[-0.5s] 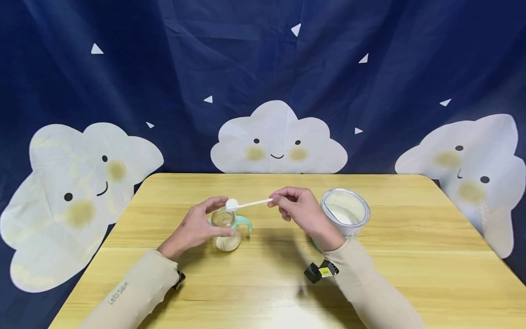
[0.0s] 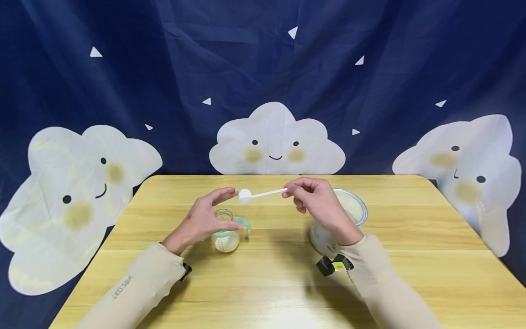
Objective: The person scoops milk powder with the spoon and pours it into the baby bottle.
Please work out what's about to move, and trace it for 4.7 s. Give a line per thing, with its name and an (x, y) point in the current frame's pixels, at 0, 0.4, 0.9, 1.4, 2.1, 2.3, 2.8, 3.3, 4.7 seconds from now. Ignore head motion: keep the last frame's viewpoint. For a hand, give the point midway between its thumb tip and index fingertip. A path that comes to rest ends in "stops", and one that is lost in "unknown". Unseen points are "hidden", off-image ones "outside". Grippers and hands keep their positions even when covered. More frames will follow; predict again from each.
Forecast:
white plastic measuring spoon: (263, 194) (278, 192) (298, 190) (316, 188) (345, 192) (349, 195) (354, 203) (354, 203) (350, 210)
left hand: (238, 208) (248, 204) (265, 204) (281, 207) (301, 211) unknown
right hand: (285, 190) (302, 186) (321, 185) (337, 184) (367, 188) (372, 191) (373, 197) (367, 201) (355, 208)

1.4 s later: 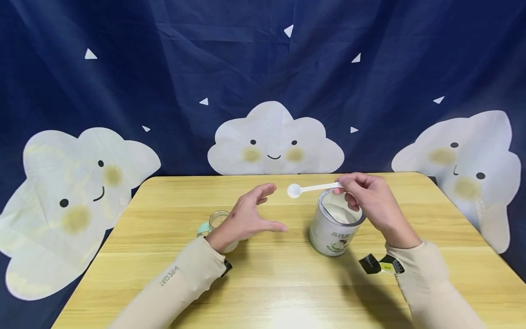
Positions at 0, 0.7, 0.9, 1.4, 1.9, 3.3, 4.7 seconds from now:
white plastic measuring spoon: (314, 187) (343, 191) (347, 194) (352, 202) (352, 202) (348, 209) (354, 202)
left hand: (280, 206) (300, 210) unknown
right hand: (335, 183) (365, 186) (370, 190) (371, 196) (366, 199) (353, 207) (372, 192)

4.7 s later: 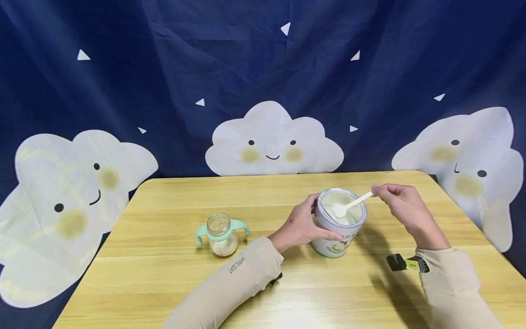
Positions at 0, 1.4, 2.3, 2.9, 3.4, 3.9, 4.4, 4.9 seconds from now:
white plastic measuring spoon: (354, 203) (355, 194) (335, 190) (321, 187) (309, 187) (295, 186) (279, 190) (266, 193)
left hand: (335, 217) (315, 211) (294, 203) (277, 202) (260, 201) (242, 203) (227, 210) (224, 220)
right hand: (372, 192) (374, 185) (356, 179) (341, 179) (328, 179) (316, 176) (298, 181) (285, 182)

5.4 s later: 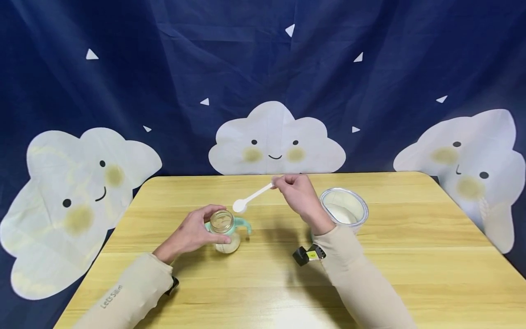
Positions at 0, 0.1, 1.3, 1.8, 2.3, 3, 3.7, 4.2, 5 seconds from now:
white plastic measuring spoon: (254, 196) (252, 196) (236, 210) (234, 212) (233, 213) (235, 214) (237, 213) (241, 205) (255, 194)
left hand: (226, 225) (227, 226) (227, 228) (228, 228) (227, 228) (227, 229) (228, 228) (225, 218) (232, 206)
right hand: (272, 183) (269, 185) (249, 199) (247, 200) (243, 202) (247, 206) (253, 205) (258, 197) (275, 186)

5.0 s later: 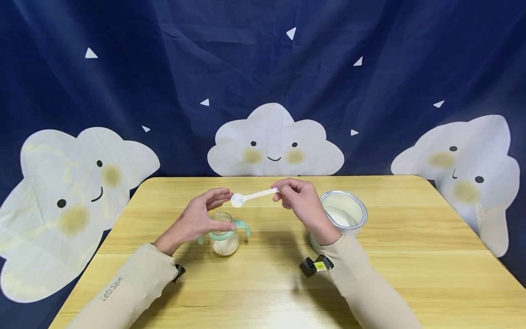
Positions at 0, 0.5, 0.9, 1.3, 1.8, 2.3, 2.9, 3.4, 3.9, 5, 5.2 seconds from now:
white plastic measuring spoon: (255, 196) (271, 191) (286, 189) (303, 186) (320, 185) (335, 186) (349, 191) (355, 199) (351, 202) (336, 204) (336, 211)
left hand: (231, 208) (241, 206) (252, 206) (261, 206) (275, 206) (286, 206) (300, 209) (313, 216) (322, 217) (335, 215) (335, 216)
right hand: (275, 188) (292, 185) (308, 184) (324, 183) (343, 182) (358, 183) (371, 187) (377, 191) (368, 197) (335, 202) (333, 208)

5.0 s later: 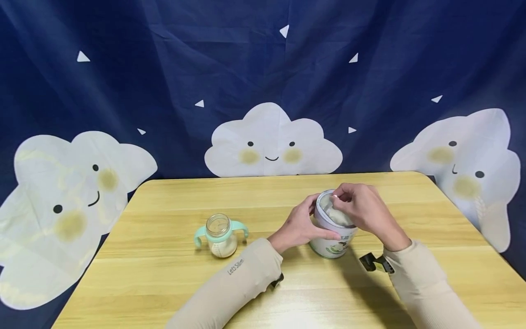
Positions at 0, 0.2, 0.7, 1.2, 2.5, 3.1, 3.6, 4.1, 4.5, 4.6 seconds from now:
white plastic measuring spoon: (334, 203) (333, 210) (344, 209) (354, 201) (352, 196) (349, 194) (344, 193) (339, 193) (333, 192) (331, 192)
right hand: (332, 201) (330, 207) (355, 200) (373, 194) (373, 189) (369, 187) (366, 186) (361, 186) (355, 185) (353, 185)

